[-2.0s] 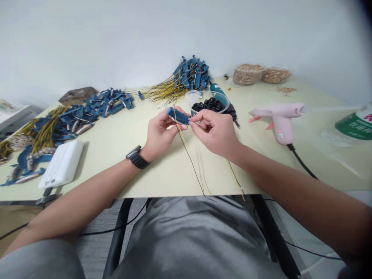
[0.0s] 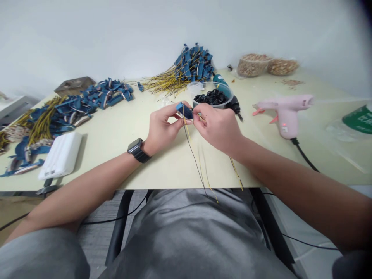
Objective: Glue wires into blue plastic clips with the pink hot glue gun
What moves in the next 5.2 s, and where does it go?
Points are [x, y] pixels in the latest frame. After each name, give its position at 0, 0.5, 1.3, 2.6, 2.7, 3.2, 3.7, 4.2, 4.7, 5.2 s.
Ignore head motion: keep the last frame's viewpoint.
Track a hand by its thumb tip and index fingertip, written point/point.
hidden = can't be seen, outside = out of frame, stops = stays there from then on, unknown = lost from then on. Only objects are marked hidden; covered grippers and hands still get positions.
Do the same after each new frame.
blue plastic clip with wires: [185, 111] [185, 110] [183, 109] [180, 107] [180, 107] [180, 107] [184, 115] [184, 125] [186, 132] [184, 125]
left hand: [197, 125]/[192, 115] [197, 124]/[191, 117] [196, 124]/[190, 115] [193, 123]/[188, 113] [193, 123]/[189, 113] [193, 122]/[188, 113] [196, 127]/[193, 116] [188, 124]/[195, 115] [186, 126]/[195, 123] [189, 124]/[195, 115]

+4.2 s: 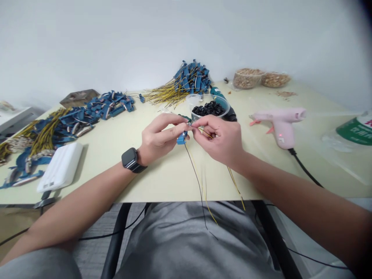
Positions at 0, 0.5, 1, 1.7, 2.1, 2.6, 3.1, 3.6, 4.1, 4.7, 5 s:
blue plastic clip with wires: [183, 137] [185, 144] [183, 138] [183, 123] [185, 124] [185, 124] [184, 121] [184, 122] [183, 120] [181, 119] [176, 115]
yellow and black wire pair: [228, 168] [229, 169] [228, 168] [226, 167] [229, 169] [231, 171] [229, 168] [229, 168] [230, 169] [227, 166] [219, 167]
left hand: [187, 136]/[193, 128] [185, 138]/[193, 136] [188, 136]/[194, 128] [196, 139]/[193, 127] [196, 140]/[191, 129] [197, 140]/[192, 131] [196, 139]/[190, 128] [195, 137]/[190, 129] [194, 135]/[188, 128] [193, 134]/[187, 125] [190, 128]/[182, 119]
right hand: [196, 130]/[193, 131] [198, 130]/[193, 133] [197, 129]/[194, 132] [194, 128]/[196, 131] [196, 130]/[196, 133] [196, 132]/[194, 135] [194, 131]/[193, 134] [195, 130]/[193, 134] [195, 131]/[191, 133] [192, 130]/[189, 131] [185, 131]/[185, 134]

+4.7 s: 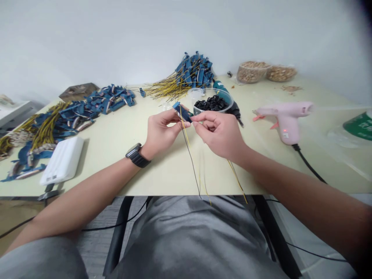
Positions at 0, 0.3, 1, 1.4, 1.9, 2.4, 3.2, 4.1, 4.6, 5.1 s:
yellow and black wire pair: [229, 161] [221, 161] [221, 163] [222, 164] [221, 163] [223, 161] [219, 152] [209, 153] [210, 154] [207, 156]
left hand: [196, 129]/[189, 119] [192, 122]/[184, 113] [193, 126]/[186, 115] [194, 130]/[188, 115] [194, 124]/[186, 114] [193, 120]/[187, 112] [191, 120]/[186, 112] [195, 131]/[190, 118] [196, 133]/[192, 120] [197, 130]/[191, 119]
right hand: [195, 125]/[191, 125] [187, 125]/[187, 128] [188, 131]/[187, 138] [190, 133]/[189, 142] [186, 133]/[183, 136] [178, 133]/[183, 135] [182, 122]/[189, 126] [185, 128]/[192, 130] [186, 129]/[193, 132] [184, 130]/[189, 131]

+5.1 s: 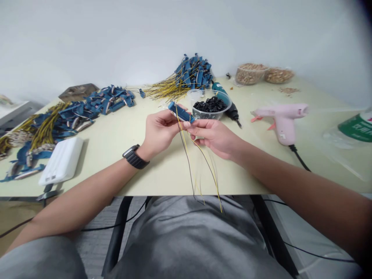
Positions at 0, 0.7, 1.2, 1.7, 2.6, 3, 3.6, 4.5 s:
yellow and black wire pair: [205, 157] [194, 162] [193, 161] [193, 161] [193, 164] [193, 163] stops
right hand: [183, 131]/[188, 132] [178, 134]/[185, 135] [182, 135]/[184, 137] [180, 135]/[186, 138] [179, 135]/[192, 139] [182, 136]/[193, 138] [182, 135]/[190, 137] [196, 123]/[191, 119]

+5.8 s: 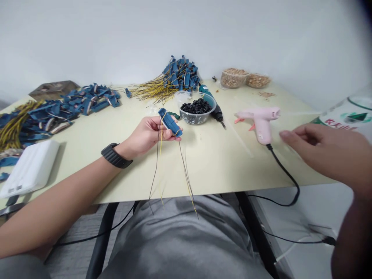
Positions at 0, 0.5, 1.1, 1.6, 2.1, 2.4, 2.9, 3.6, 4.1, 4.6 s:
pink hot glue gun: [260, 119] [259, 116] [220, 100] [205, 119] [203, 122] [202, 126] [206, 126] stops
left hand: [177, 132]/[177, 126] [177, 139]/[176, 134] [174, 134]/[169, 128] [178, 136]/[169, 135] [178, 135]/[171, 135] [178, 135]/[172, 135] [179, 132]/[170, 135] stops
right hand: [272, 135]/[293, 146] [248, 130]/[256, 132] [202, 115]/[213, 114] [195, 133]/[201, 132] [193, 134]/[201, 132] [193, 135]/[204, 132] [194, 135]/[205, 135] [192, 136]/[206, 136] [196, 136]/[209, 138] [197, 137]/[212, 138]

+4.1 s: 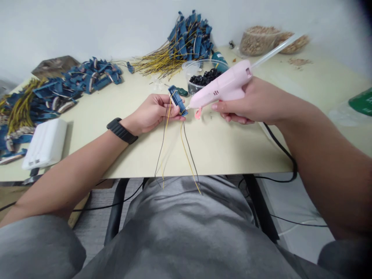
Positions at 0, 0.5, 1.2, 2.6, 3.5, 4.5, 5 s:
right hand: [207, 112]/[222, 114] [207, 113]/[225, 114] stops

